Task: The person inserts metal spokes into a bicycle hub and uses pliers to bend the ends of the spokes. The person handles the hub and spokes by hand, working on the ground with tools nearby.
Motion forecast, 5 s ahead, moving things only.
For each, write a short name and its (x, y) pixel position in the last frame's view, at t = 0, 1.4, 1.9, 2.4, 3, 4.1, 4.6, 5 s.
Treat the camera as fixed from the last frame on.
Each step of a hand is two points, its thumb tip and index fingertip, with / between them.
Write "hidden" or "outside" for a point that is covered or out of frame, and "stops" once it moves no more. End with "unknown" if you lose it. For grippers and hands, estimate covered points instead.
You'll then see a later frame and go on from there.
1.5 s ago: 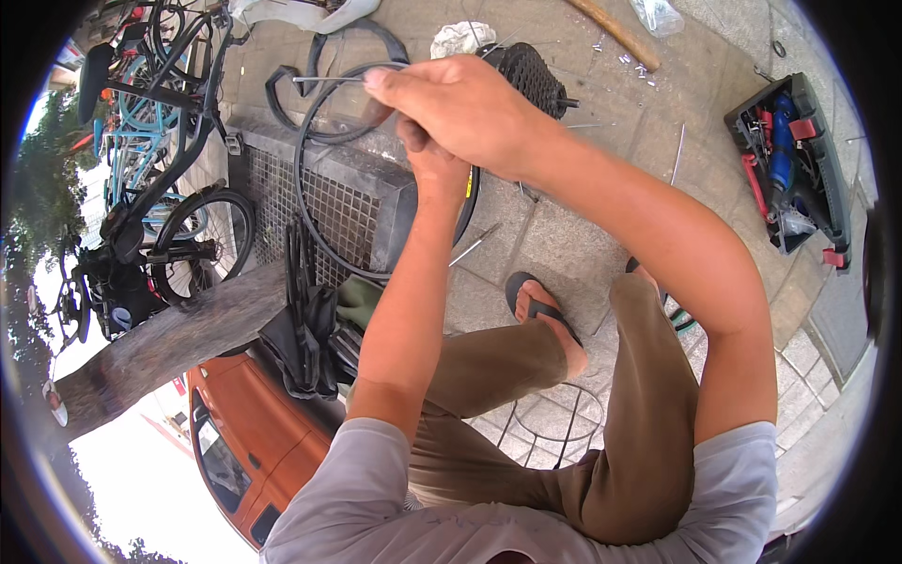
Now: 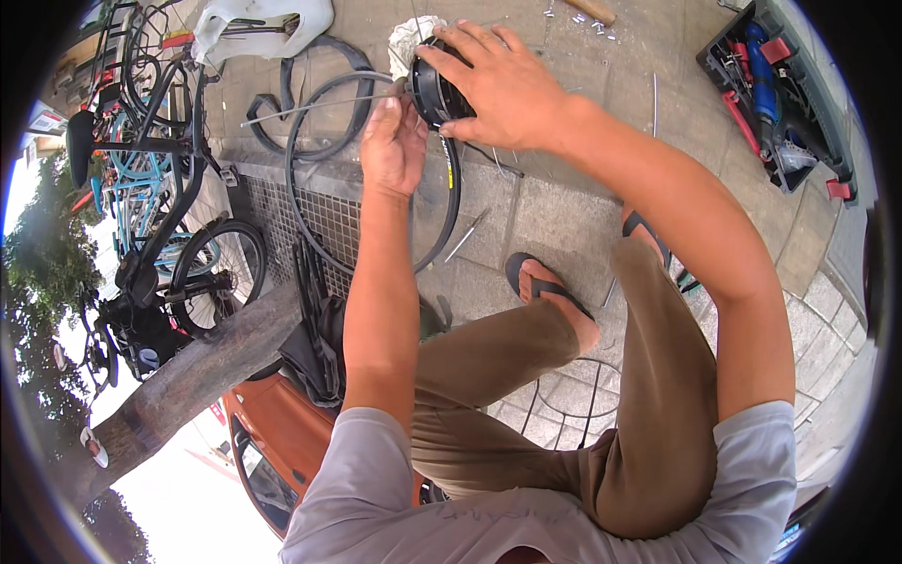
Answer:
black bicycle hub motor with sprockets: (444, 82) (464, 114) (466, 72) (470, 77) stops
silver metal spoke: hidden hidden (751, 264) (499, 145) (490, 122) (490, 109) (488, 102) (482, 105)
left hand: (386, 98)/(405, 82) (409, 109)/(416, 97) (431, 121)/(424, 92) (467, 142)/(437, 101) (501, 106)/(437, 81) (511, 98)/(441, 80) stops
right hand: (455, 113)/(434, 44) (631, 168)/(640, 171) (755, 304)/(747, 297) (550, 160)/(537, 141) (540, 160)/(530, 137) (533, 122)/(524, 114) (531, 113)/(523, 102) (522, 115)/(523, 105)

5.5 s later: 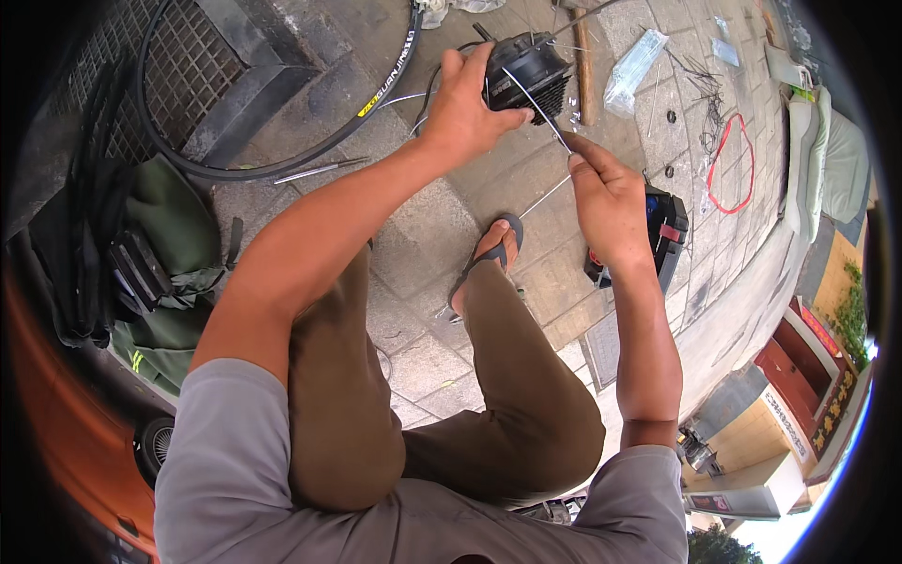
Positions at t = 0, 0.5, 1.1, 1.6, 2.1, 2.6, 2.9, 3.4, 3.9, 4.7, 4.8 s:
silver metal spoke: (540, 110) (529, 108) (556, 105) (538, 132) (546, 126) (538, 126) (543, 126) (539, 119) (512, 86) (468, 59) (462, 47)
left hand: (523, 117)/(488, 46) (523, 116)/(487, 47) (527, 125)/(494, 54) (526, 129)/(495, 61) (522, 129)/(493, 61) (525, 128)/(494, 60) (524, 126)/(493, 59) (520, 127)/(490, 58) (522, 130)/(491, 58) (434, 17)/(440, 22) (435, 15)/(442, 20)
right hand: (576, 158)/(564, 139) (567, 155)/(551, 140) (604, 150)/(583, 140) (570, 178)/(560, 167) (581, 166)/(566, 152) (575, 171)/(560, 157) (576, 170)/(564, 158) (568, 163)/(556, 149) (550, 124)/(545, 128) (545, 90)/(546, 112) (546, 91)/(545, 113)

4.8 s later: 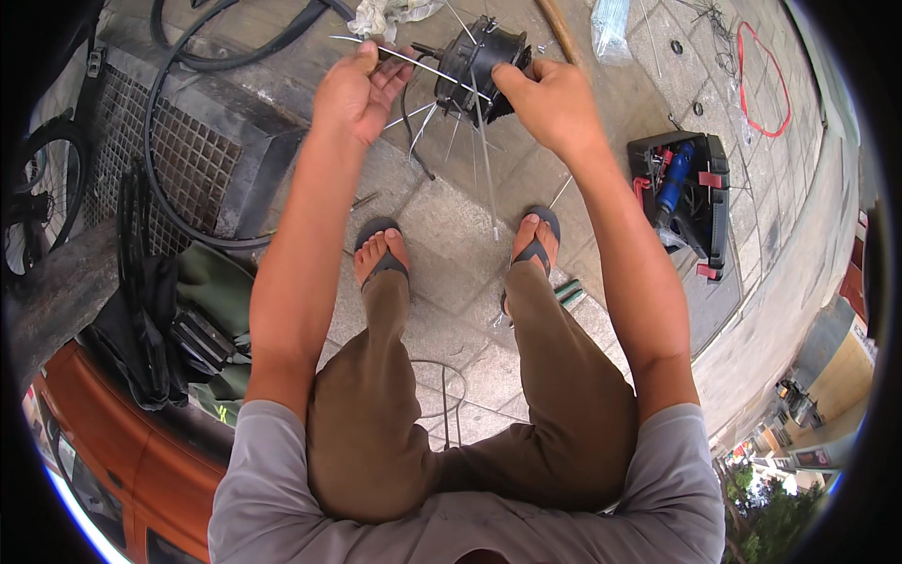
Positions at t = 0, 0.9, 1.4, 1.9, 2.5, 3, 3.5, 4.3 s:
silver metal spoke: (414, 61) (369, 90) (339, 81) (344, 117) (351, 119) (372, 130) (372, 133) (357, 130)
silver metal spoke: hidden hidden (467, 137) (504, 192) (504, 110) (497, 102) (496, 101) (529, 116)
left hand: (373, 42)/(383, 43) (475, 153)/(427, 77) (463, 125)/(433, 51) (461, 116)/(443, 76) (465, 106)/(449, 79) (464, 104)/(453, 77) (459, 104)/(450, 77) (477, 113)/(448, 76)
right hand: (503, 72)/(522, 94) (497, 70)/(513, 92) (481, 168)/(484, 159) (499, 146)/(479, 159) (538, 136)/(531, 121) (549, 138)/(548, 125) (553, 117)/(533, 101) (590, 121)/(606, 127)

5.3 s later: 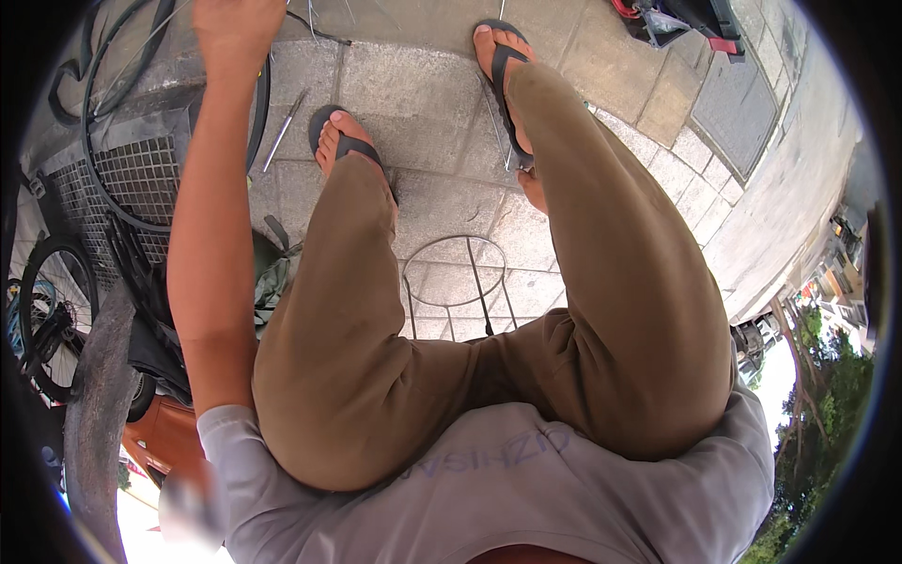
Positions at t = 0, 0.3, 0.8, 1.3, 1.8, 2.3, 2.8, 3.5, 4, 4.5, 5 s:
silver metal spoke: hidden hidden (152, 45) (150, 54) (175, 21) (143, 53) (139, 45) (139, 47) (142, 51) (147, 50) (151, 47)
silver metal spoke: (496, 130) (505, 123) (518, 114) (519, 109) (528, 80) (539, 42) outside outside outside (361, 15) outside
right hand: (488, 35)/(497, 31) (479, 46)/(487, 33) (513, 155)/(522, 149) (522, 151)/(533, 150) (487, 51)/(498, 51) (488, 49)/(478, 46) (416, 2)/outside (418, 6)/outside outside (380, 31)/(365, 24) outside

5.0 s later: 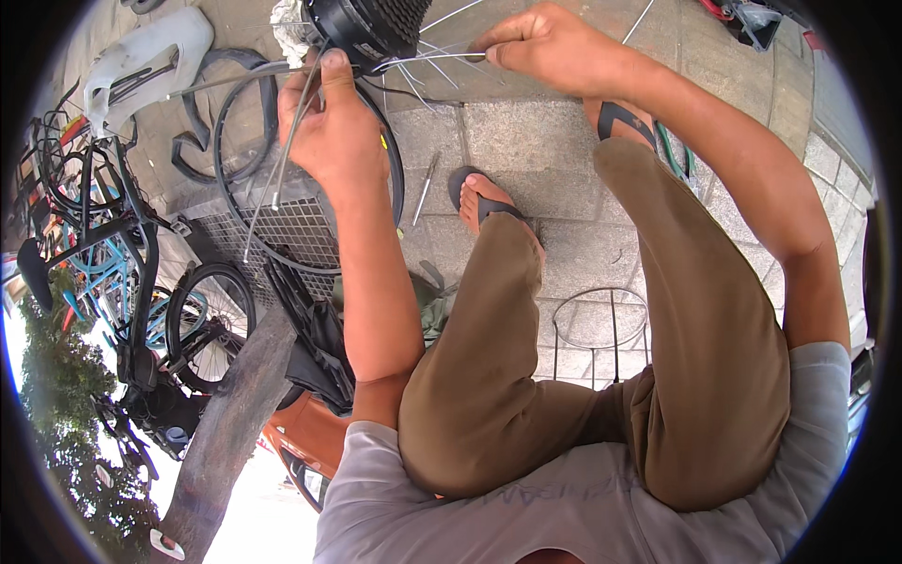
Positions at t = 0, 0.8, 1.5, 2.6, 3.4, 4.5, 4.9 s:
black bicycle hub motor with sprockets: (366, 25) (368, 26) (355, 32) (331, 37) (326, 50) (324, 35) (321, 47)
silver metal spoke: (269, 176) (271, 180) (265, 189) (259, 175) (248, 182) (239, 167) (238, 161)
silver metal spoke: (437, 55) (436, 73) (423, 55) (402, 55) (380, 58) (378, 51) (405, 44)
left hand: (337, 55)/(327, 64) (336, 57)/(325, 64) (331, 58)/(321, 74) (308, 62)/(300, 72) (300, 60)/(298, 73) (298, 80)/(282, 77) (300, 93)/(284, 79)
right hand: (494, 58)/(479, 53) (483, 70)/(474, 64) (474, 52)/(470, 48) (453, 33)/(444, 35) (445, 47)/(431, 54) (366, 77)/(392, 73) (307, 40)/(306, 28)

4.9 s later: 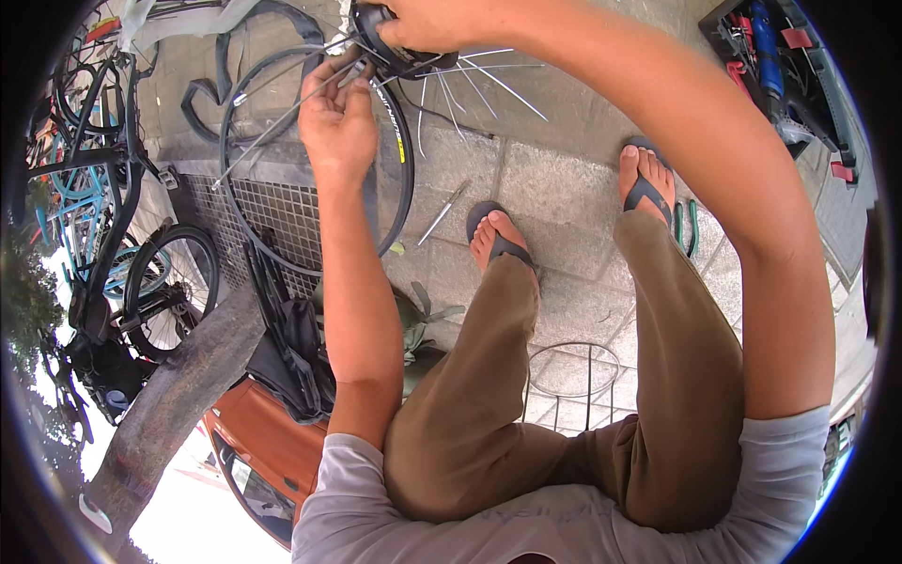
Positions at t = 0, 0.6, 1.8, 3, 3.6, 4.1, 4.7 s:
black bicycle hub motor with sprockets: (402, 39) (396, 44) (405, 39) (397, 29) (392, 37) (489, 87) (480, 90)
silver metal spoke: hidden hidden (401, 174) (467, 137) (453, 98) (500, 150) (502, 160)
left hand: (361, 79)/(346, 59) (354, 100)/(357, 95) (396, 106)/(397, 110) (402, 83)/(405, 95) (301, 91)/(323, 76) (381, 94)/(416, 67) (426, 95)/(419, 91)
right hand: (397, 27)/(394, 14) (396, 36)/(394, 24) (386, 28)/(386, 17) (435, 126)/(442, 142) (468, 113)/(455, 112) (509, 166)/(508, 173) (540, 204)/(542, 193)

